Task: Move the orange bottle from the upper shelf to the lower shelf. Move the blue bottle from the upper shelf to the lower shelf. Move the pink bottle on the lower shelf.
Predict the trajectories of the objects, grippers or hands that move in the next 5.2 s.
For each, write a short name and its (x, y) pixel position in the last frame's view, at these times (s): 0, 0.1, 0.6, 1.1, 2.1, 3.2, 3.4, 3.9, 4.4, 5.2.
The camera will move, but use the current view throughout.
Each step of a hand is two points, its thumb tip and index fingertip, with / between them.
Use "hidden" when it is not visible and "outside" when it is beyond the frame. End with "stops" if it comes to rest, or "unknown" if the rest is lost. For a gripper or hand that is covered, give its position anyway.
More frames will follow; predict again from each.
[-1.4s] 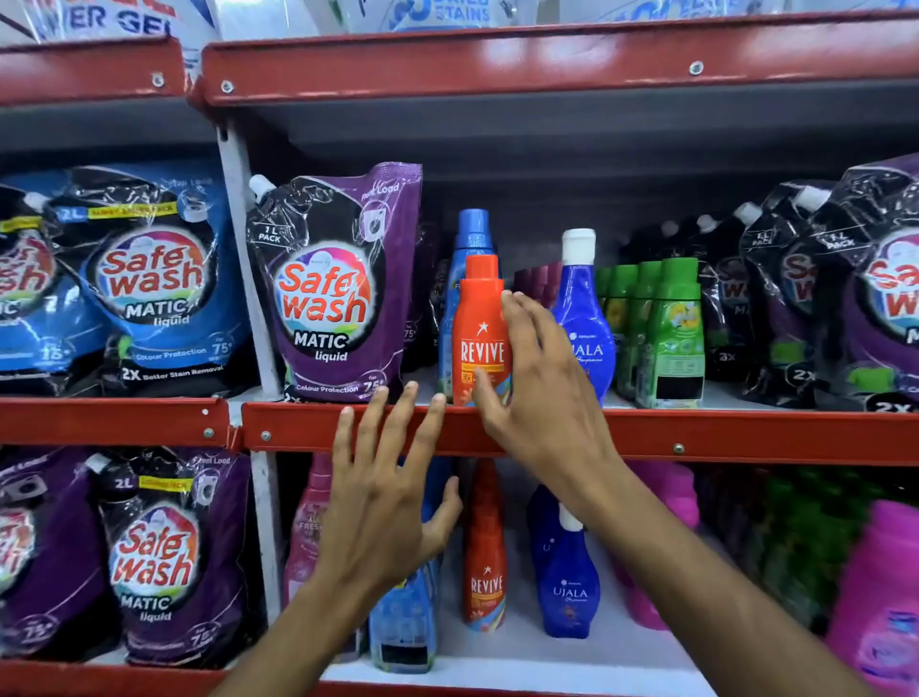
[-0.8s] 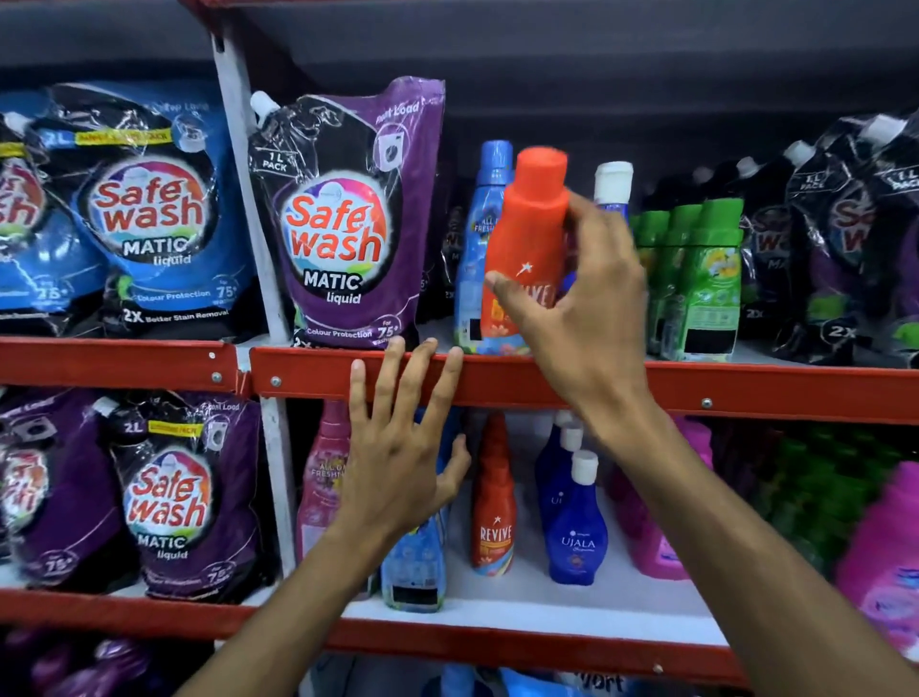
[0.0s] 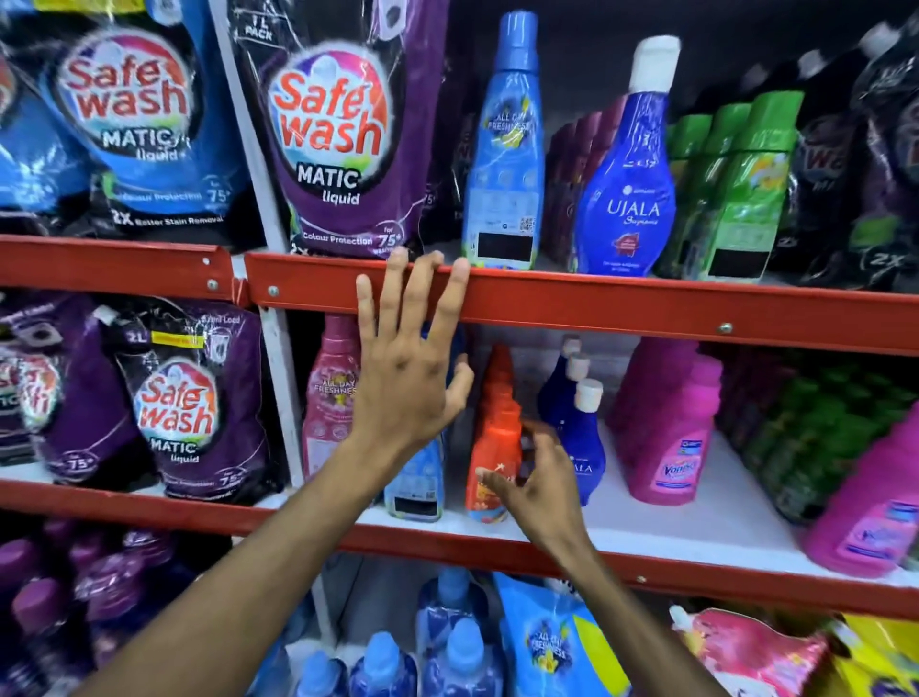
blue Ujala bottle with white cap: (629, 175) (629, 175) (629, 175) (629, 175) (693, 339) (583, 472) stops
pink Vanish bottle: (877, 502) (877, 502) (877, 502) (877, 502) (877, 502) (877, 502) (877, 502) (877, 502) (828, 481) (710, 470)
left hand: (458, 360)/(450, 259) (458, 362)/(451, 259) (473, 358)/(452, 260) (531, 366)/(531, 267) (530, 357)/(526, 261) (595, 457)/(593, 369) (650, 582)/(669, 503) (654, 637)/(658, 555) (641, 631)/(652, 556) (607, 616)/(634, 551)
right hand: (475, 473)/(510, 424) (472, 481)/(502, 426) (532, 419)/(556, 374) (597, 238)/(699, 153) (620, 384)/(729, 308) (585, 508)/(639, 464) (683, 522)/(743, 481) (830, 523)/outside (774, 517)/(855, 506) (659, 510)/(753, 487)

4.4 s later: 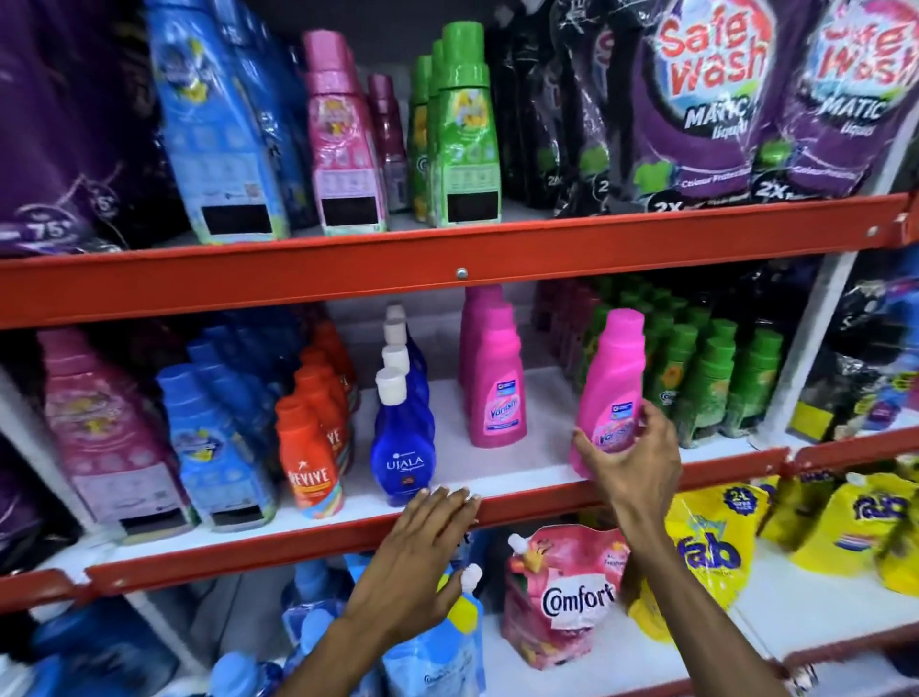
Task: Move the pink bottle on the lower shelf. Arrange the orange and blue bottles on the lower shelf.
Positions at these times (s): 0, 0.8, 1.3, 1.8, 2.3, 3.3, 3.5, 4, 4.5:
pink Vanish bottle: (610, 392) (511, 406) stops
left hand: (467, 570)/(474, 498) (436, 566)/(454, 499) (295, 520)/(290, 484) (302, 506)/(300, 483) (313, 500)/(303, 478) (379, 484)/(374, 463) (379, 484)/(373, 462) (375, 485)/(361, 461) (501, 475)/(484, 449)
right hand: (572, 434)/(633, 408) (471, 455)/(549, 413) (353, 486)/(351, 460) (330, 504)/(318, 475) (342, 494)/(332, 467) (430, 475)/(428, 444) (430, 474)/(428, 446) (444, 480)/(447, 445) (542, 471)/(533, 439)

